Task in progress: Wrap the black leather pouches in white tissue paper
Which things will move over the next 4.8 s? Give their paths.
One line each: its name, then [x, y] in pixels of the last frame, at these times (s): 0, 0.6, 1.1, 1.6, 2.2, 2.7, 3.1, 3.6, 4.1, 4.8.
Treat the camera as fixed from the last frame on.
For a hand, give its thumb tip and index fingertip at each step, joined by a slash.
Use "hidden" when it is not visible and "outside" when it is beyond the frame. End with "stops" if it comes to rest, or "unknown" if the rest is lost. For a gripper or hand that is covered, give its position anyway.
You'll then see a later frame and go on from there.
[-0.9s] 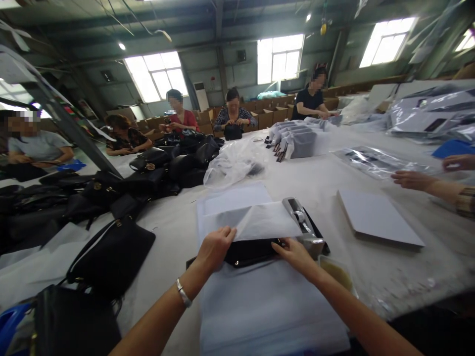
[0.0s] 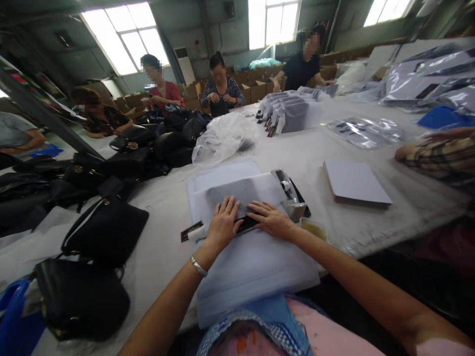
white tissue paper sheet: [237, 198] [241, 205] [240, 213] [236, 205] stops
left hand: [242, 220]/[241, 203] [240, 225]/[242, 210] [237, 211]/[237, 206] [233, 215]/[236, 215] [228, 210]/[229, 209] [228, 203]/[232, 193] [235, 214]/[242, 204] [236, 212]/[240, 199] stops
right hand: [257, 227]/[247, 217] [271, 259]/[270, 256] [260, 219]/[261, 222] [252, 216]/[249, 205] [254, 201]/[251, 200] [249, 198]/[250, 197] [259, 186]/[258, 187] [297, 200]/[296, 201] [308, 213]/[305, 214] [320, 202]/[308, 201]

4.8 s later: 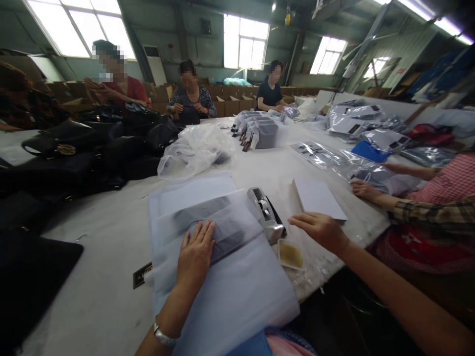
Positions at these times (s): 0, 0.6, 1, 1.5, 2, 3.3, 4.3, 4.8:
black leather pouch: [209, 229] [211, 232] [211, 230] [210, 231] [209, 230] [203, 237] [209, 232] [201, 213]
white tissue paper sheet: [209, 229] [210, 231] [211, 230] [210, 231] [209, 230] [198, 237] [206, 232] [200, 212]
left hand: [210, 239]/[215, 223] [209, 238]/[214, 222] [209, 238]/[214, 223] [210, 239]/[214, 223] [211, 240]/[215, 223] [185, 231]/[187, 207] [210, 223]/[206, 207] [156, 205]/[158, 193]
right hand: [297, 224]/[287, 224] [225, 211]/[230, 209] [235, 195]/[236, 190] [273, 220]/[272, 224] [286, 239]/[282, 239] [194, 230]/[199, 227] [224, 246]/[211, 224] [220, 221]/[205, 202]

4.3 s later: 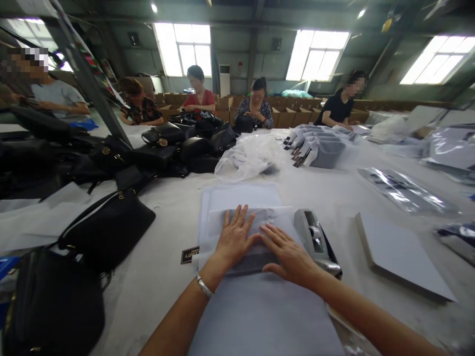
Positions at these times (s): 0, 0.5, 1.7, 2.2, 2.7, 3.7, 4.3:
black leather pouch: [250, 240] [243, 222] hidden hidden hidden [344, 190] [344, 190]
white tissue paper sheet: [250, 240] [248, 219] hidden hidden [340, 188] stops
black leather pouch: [110, 231] [110, 231] [110, 231] [131, 222] [140, 222] [271, 257] [253, 264]
left hand: [256, 233]/[255, 215] [219, 202]/[219, 192] [270, 206]/[268, 191] [135, 211]/[124, 195] [130, 216]/[116, 211] [221, 276]/[203, 239] [199, 295]/[213, 264]
right hand: [265, 262]/[257, 234] [265, 234]/[254, 211] unknown

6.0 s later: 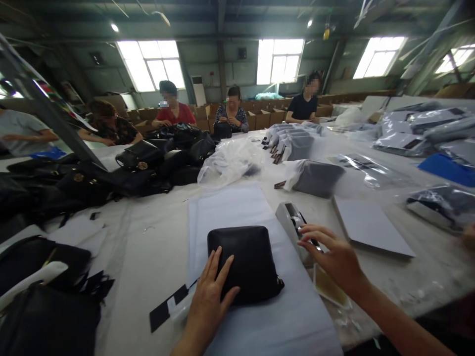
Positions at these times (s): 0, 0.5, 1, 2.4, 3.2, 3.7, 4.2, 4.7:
black leather pouch: [243, 263] [244, 258] hidden [244, 264] [243, 268] [249, 255] [250, 250] [245, 247]
white tissue paper sheet: [249, 272] [249, 272] [233, 221] [242, 221] [249, 225] [246, 227] [246, 226] [241, 228]
right hand: [301, 242]/[301, 240] [242, 199]/[242, 193] [241, 200]/[240, 203] [250, 204]/[242, 196] [264, 273]/[272, 246] [266, 254]/[267, 249] [265, 252]/[266, 246] [262, 270]/[257, 247]

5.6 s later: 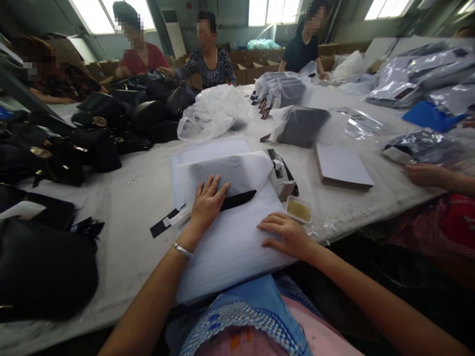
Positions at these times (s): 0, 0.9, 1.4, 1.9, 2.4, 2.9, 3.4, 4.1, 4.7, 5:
white tissue paper sheet: [230, 178] [228, 192] [228, 187] [223, 180] [223, 179] [223, 180] [222, 180] [225, 182] [222, 182] [220, 181]
left hand: [224, 195]/[228, 184] [223, 183]/[222, 189] [217, 186]/[219, 188] [216, 184]/[218, 184] [209, 190]/[209, 187] [207, 178]/[208, 168] [227, 189]/[232, 182] [233, 194]/[232, 180] stops
right hand: [263, 244]/[257, 230] [250, 187]/[250, 190] [249, 211]/[244, 197] [243, 189]/[236, 171] [241, 178]/[238, 177] [238, 172]/[240, 172] [249, 166]/[246, 163] [287, 172]/[285, 174] [295, 190]/[293, 193] [309, 184]/[302, 185]

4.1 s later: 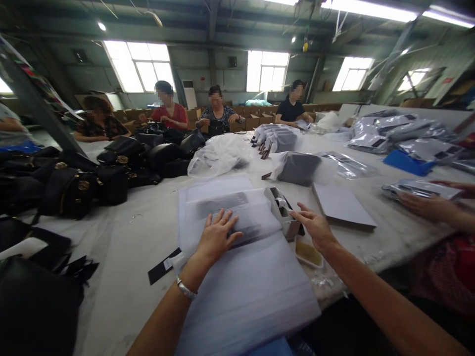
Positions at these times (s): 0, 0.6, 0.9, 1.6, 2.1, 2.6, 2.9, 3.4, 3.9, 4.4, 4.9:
black leather pouch: [232, 220] [229, 219] [227, 219] [228, 220] [227, 220] [228, 219] [227, 220] [228, 220] [231, 220] [221, 226] [221, 226]
white tissue paper sheet: [232, 220] [229, 219] [227, 219] [228, 220] [227, 220] [228, 219] [227, 220] [227, 220] [230, 220] [220, 226] [220, 226]
left hand: [241, 233]/[239, 218] [240, 233]/[239, 217] [240, 232]/[239, 217] [241, 234]/[239, 217] [240, 235]/[238, 217] [239, 235]/[238, 217] [239, 234]/[238, 217] [239, 234]/[238, 217] [215, 217]/[221, 204] [209, 216]/[208, 196] [208, 217]/[207, 197]
right hand: [292, 211]/[290, 213] [301, 230]/[300, 233] [314, 224]/[308, 225] [244, 210]/[247, 208] [256, 190]/[257, 188] [288, 212]/[287, 216] [298, 219]/[297, 219] [301, 232]/[299, 235] [286, 216]/[280, 218] [214, 216]/[220, 214] [213, 214]/[220, 202]

